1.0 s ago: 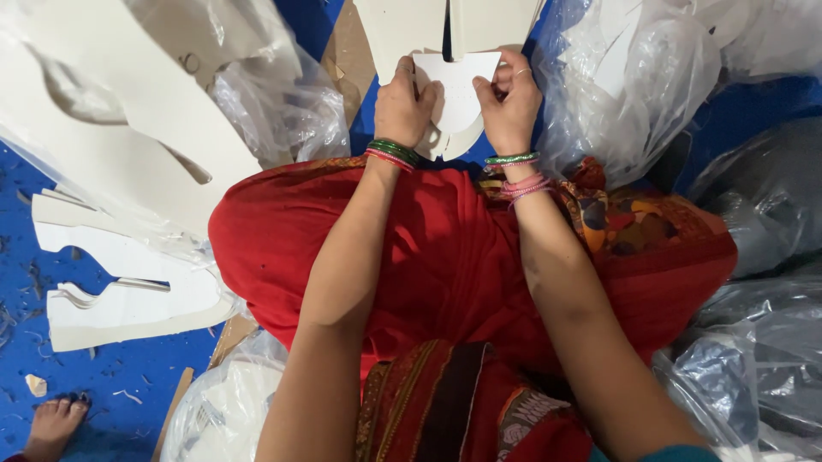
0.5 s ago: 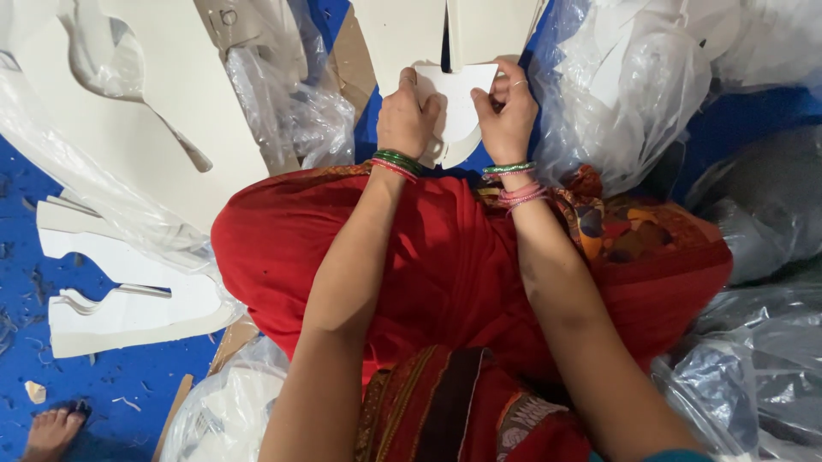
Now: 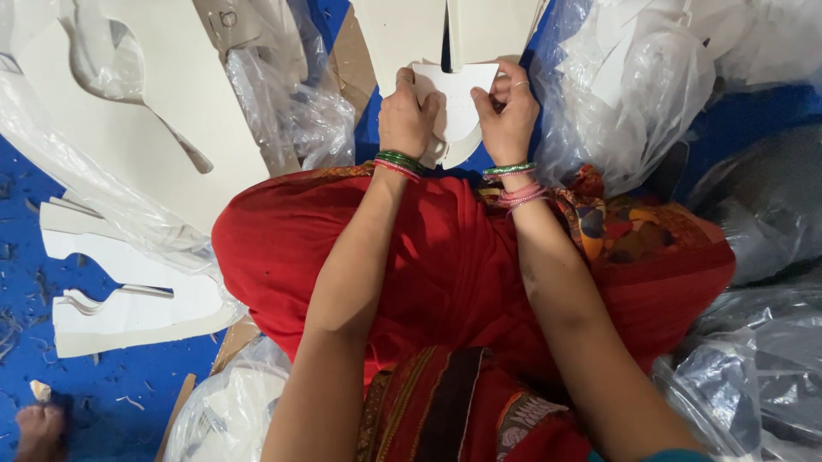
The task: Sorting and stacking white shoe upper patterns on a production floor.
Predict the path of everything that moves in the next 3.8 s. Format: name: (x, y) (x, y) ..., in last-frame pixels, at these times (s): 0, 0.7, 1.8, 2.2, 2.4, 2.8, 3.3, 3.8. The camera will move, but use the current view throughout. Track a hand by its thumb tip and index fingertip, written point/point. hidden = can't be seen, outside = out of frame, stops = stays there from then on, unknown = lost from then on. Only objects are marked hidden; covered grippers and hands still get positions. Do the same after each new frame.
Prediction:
small white half-round toe piece: (456, 98) (452, 96) (416, 111) (426, 132) (426, 132) hidden hidden hidden
large cream shoe upper pattern: (154, 109) (154, 109) (154, 109) (206, 122) (224, 75) (418, 54) (482, 43) (518, 30)
left hand: (435, 94)/(410, 71) (434, 94)/(407, 67) (377, 76)/(381, 44) (200, 156)/(146, 166) (200, 138)/(165, 139) (380, 5)/outside (416, 66)/(393, 15) (442, 16)/outside
right hand: (475, 89)/(495, 62) (472, 88)/(486, 60) (442, 107)/(456, 58) (441, 115)/(438, 90) (431, 135)/(430, 117) (567, 5)/outside (501, 108)/(525, 72) (524, 105)/(545, 72)

